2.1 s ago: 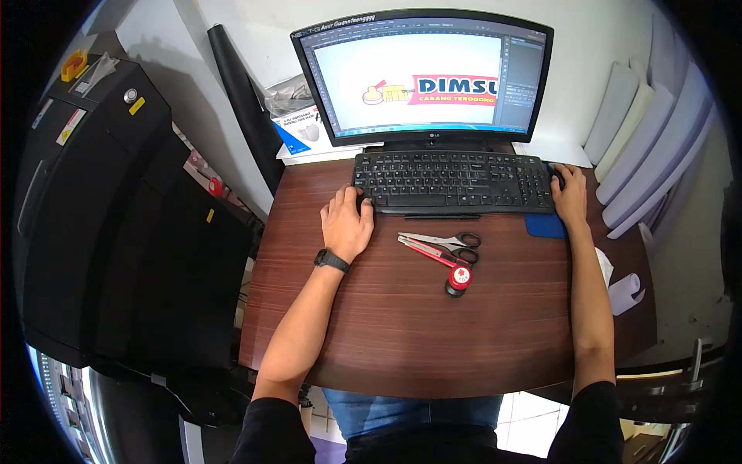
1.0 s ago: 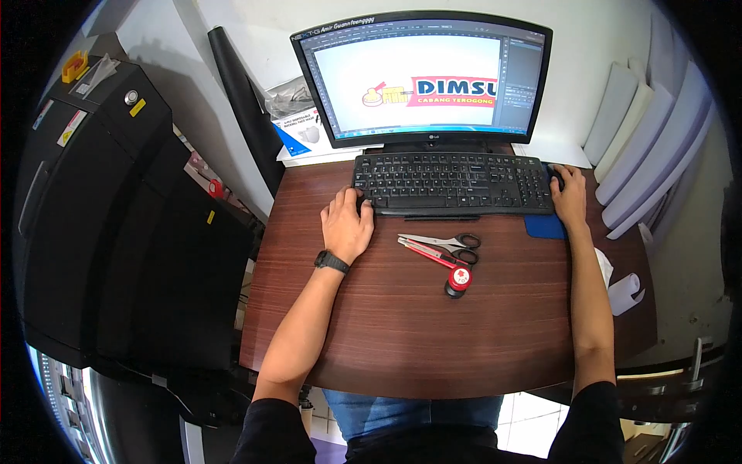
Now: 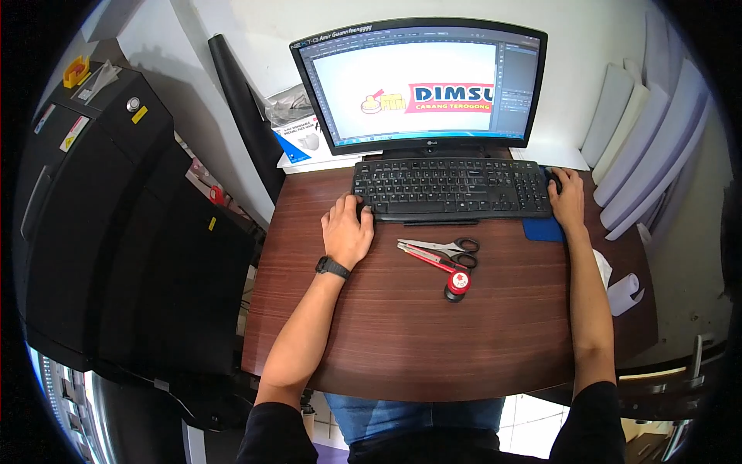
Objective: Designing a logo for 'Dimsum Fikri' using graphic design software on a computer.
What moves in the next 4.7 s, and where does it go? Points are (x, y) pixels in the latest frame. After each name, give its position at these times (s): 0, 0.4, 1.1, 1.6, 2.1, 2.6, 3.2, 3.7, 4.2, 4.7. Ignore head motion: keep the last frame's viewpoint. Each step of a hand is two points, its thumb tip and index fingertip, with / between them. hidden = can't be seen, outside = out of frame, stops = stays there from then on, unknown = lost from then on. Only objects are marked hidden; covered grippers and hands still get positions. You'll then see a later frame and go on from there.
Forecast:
left hand: (365, 209)/(358, 199) (363, 207)/(357, 200) (356, 207)/(349, 206) (356, 206)/(351, 208) (359, 206)/(354, 211) (360, 205)/(355, 210) (360, 204)/(354, 209) (365, 200)/(359, 204) (356, 196)/(345, 194) (350, 187)/(339, 185)
right hand: (553, 182)/(555, 168) (552, 181)/(554, 168) (553, 177)/(552, 169) (543, 184)/(546, 183) (543, 184)/(547, 183) (541, 184)/(542, 175) (544, 182)/(546, 171) (544, 177)/(551, 158) (332, 448)/(335, 447) outside

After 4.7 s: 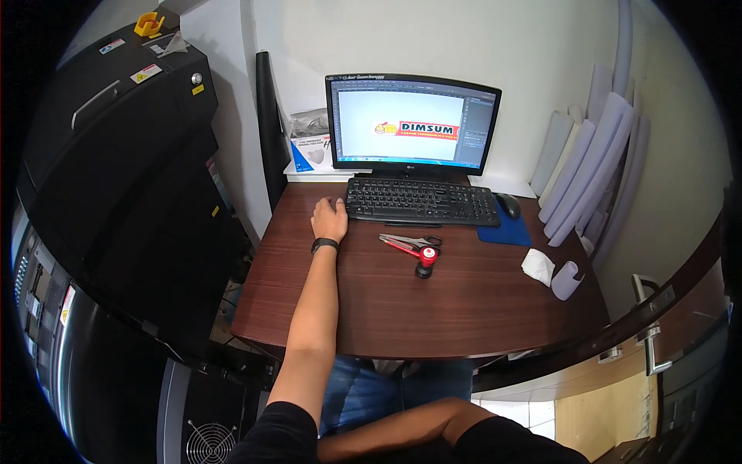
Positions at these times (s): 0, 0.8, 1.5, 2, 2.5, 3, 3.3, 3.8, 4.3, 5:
left hand: (336, 200)/(325, 199) (339, 215)/(334, 211) (340, 220)/(340, 216) (343, 223)/(341, 219) (355, 227)/(355, 216) (358, 228)/(356, 215) (357, 227)/(357, 214) (375, 234)/(380, 213) (373, 237)/(376, 218) (372, 234)/(372, 215)
right hand: (275, 459)/(270, 459) (434, 285)/(416, 299) (476, 211)/(490, 200) (480, 211)/(493, 199) (483, 210)/(494, 201) (485, 210)/(492, 208) (486, 209)/(493, 206) (500, 204)/(505, 195) stops

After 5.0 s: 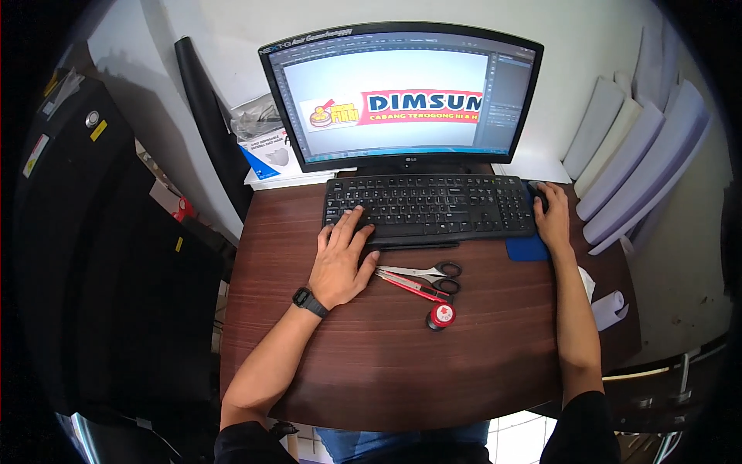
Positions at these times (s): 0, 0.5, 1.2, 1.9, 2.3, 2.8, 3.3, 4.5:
right hand: (539, 199)/(540, 185) (531, 198)/(532, 198) (540, 198)/(542, 185) stops

